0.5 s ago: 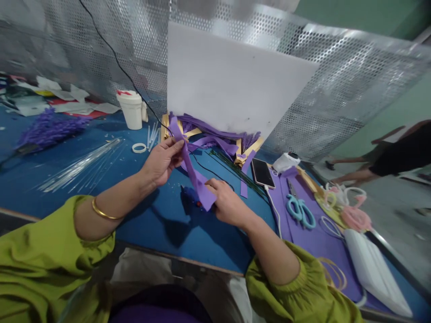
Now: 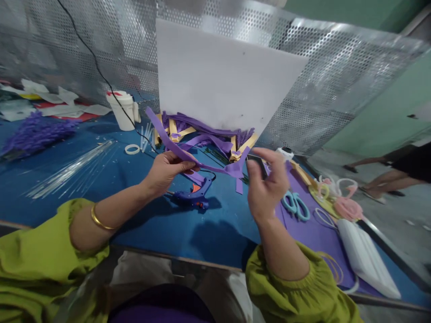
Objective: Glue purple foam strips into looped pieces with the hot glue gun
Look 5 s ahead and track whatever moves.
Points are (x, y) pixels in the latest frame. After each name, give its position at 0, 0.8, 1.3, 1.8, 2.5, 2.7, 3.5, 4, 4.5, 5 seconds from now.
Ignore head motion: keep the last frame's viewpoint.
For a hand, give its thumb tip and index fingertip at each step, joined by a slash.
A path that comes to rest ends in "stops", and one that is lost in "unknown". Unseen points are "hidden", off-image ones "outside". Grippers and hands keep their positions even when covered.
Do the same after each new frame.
long purple foam strip: (190, 160) (191, 169) (192, 167) (197, 170) (200, 177) (199, 178) (200, 181) stops
left hand: (198, 163)/(195, 161) (207, 177)/(203, 174) (209, 186)/(201, 189) (197, 166)/(196, 163) (195, 179)/(200, 177) (197, 179)/(202, 177) (196, 183)/(202, 182) (197, 184)/(202, 184) unknown
right hand: (249, 161)/(249, 155) (213, 176)/(212, 177) (222, 171)/(219, 174) (219, 172)/(215, 175) (212, 177)/(209, 179) (206, 179)/(205, 180) (203, 183)/(200, 180) (215, 177)/(218, 157) (223, 172)/(221, 178) (204, 180)/(204, 186)

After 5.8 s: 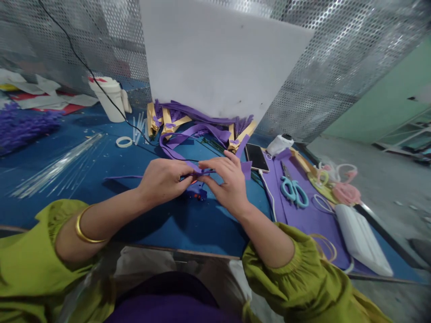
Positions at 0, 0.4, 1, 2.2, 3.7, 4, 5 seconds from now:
long purple foam strip: (197, 174) (197, 173) (201, 169) (188, 145) (194, 165) stops
left hand: (193, 174)/(198, 176) (195, 175)/(196, 178) (193, 173)/(197, 171) (177, 149)/(178, 148) (190, 167)/(192, 168) stops
right hand: (201, 172)/(198, 168) (203, 170)/(197, 167) (236, 153)/(233, 167) (216, 144)/(218, 151) (196, 165)/(193, 150) (202, 160)/(200, 166) (197, 166)/(193, 167)

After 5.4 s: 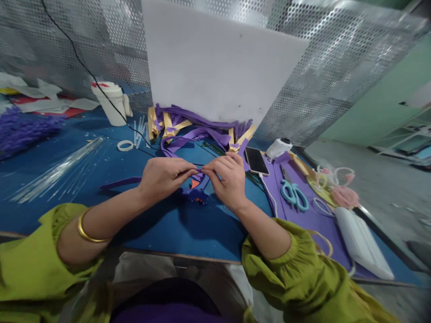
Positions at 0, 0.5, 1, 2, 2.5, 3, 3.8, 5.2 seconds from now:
long purple foam strip: (199, 170) (198, 167) (199, 161) (198, 167) (197, 166) (198, 170) (199, 166) (185, 135)
left hand: (198, 172)/(198, 170) (198, 171)/(197, 164) (192, 164)/(192, 161) (193, 166)/(193, 167) (194, 166)/(193, 167) (197, 170)/(196, 169) (195, 168)/(194, 169) (144, 121)/(144, 119)
right hand: (206, 165)/(204, 173) (205, 165)/(205, 170) (213, 159)/(212, 163) (203, 166)/(208, 171) (201, 169)/(203, 171) (201, 169)/(203, 174) (201, 168)/(203, 168) (229, 155)/(228, 162)

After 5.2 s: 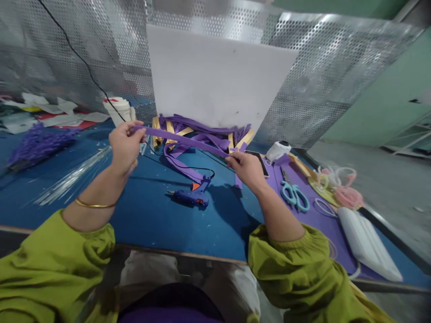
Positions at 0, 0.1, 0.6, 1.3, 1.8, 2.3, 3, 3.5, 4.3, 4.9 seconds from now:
blue hot glue gun: (190, 197) (190, 197) (190, 197) (188, 195) (204, 172) (204, 162) (202, 165) (201, 166) (202, 167) (201, 170)
long purple foam strip: (185, 141) (182, 134) (187, 156) (182, 160) (170, 153) (172, 156) stops
left hand: (148, 130)/(148, 128) (157, 133)/(157, 136) (188, 154)/(185, 159) (180, 147)/(178, 150) (170, 140)/(170, 141) (180, 145)/(178, 148) (182, 145)/(180, 148) (183, 146)/(181, 149) (182, 145)/(182, 147) (178, 143)/(177, 146)
right hand: (227, 158)/(227, 165) (220, 160)/(220, 168) (200, 173)/(201, 176) (203, 190)/(191, 187) (205, 182)/(202, 176) (201, 176)/(204, 174) (200, 176)/(206, 176) (200, 177)/(206, 176) (200, 177)/(210, 179) (199, 179)/(208, 180)

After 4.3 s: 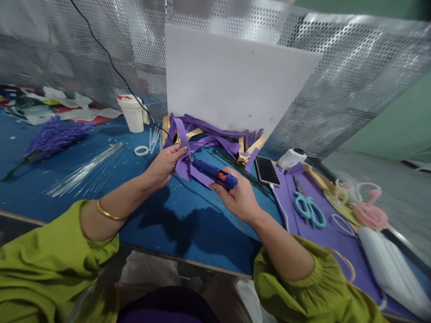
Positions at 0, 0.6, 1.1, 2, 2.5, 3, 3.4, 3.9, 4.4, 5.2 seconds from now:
blue hot glue gun: (215, 173) (214, 175) (215, 176) (210, 181) (208, 183) (205, 187) (192, 194) (200, 198) stops
long purple foam strip: (182, 159) (181, 157) (176, 156) (176, 155) (173, 153) (170, 151) (180, 147) (196, 155) (201, 162) (213, 170)
left hand: (194, 147)/(194, 149) (189, 144)/(189, 147) (187, 141)/(185, 146) (184, 139)/(183, 141) (180, 136)/(180, 141) (177, 132)/(175, 139) (181, 135)/(177, 141) (197, 157)/(193, 155) (203, 162)/(199, 162) (209, 178)/(209, 182)
right hand: (210, 182)/(221, 185) (209, 184)/(219, 185) (209, 185)/(218, 187) (207, 190)/(217, 191) (205, 192)/(216, 193) (203, 195)/(212, 193) (210, 199)/(197, 187) (213, 176)/(222, 169) (222, 171)/(227, 170) (223, 172)/(227, 175)

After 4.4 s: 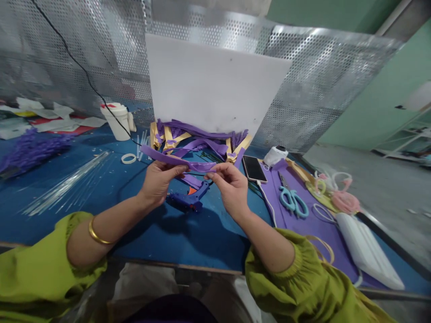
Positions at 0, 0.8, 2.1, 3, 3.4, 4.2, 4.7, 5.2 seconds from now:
long purple foam strip: (188, 165) (200, 172) (201, 177) (200, 181) (199, 181) (198, 183) (198, 178) (198, 175)
left hand: (190, 165)/(186, 165) (197, 180)/(197, 184) (198, 179)/(197, 181) (198, 182)/(199, 183) (197, 182)/(199, 182) (197, 182)/(198, 183) (193, 178)/(193, 180) (189, 174)/(188, 178)
right hand: (208, 172)/(213, 171) (209, 173)/(213, 176) (208, 172)/(217, 170) (205, 175)/(203, 172) (202, 177)/(202, 183) (200, 179)/(201, 184) (204, 175)/(205, 182) (210, 171)/(213, 177)

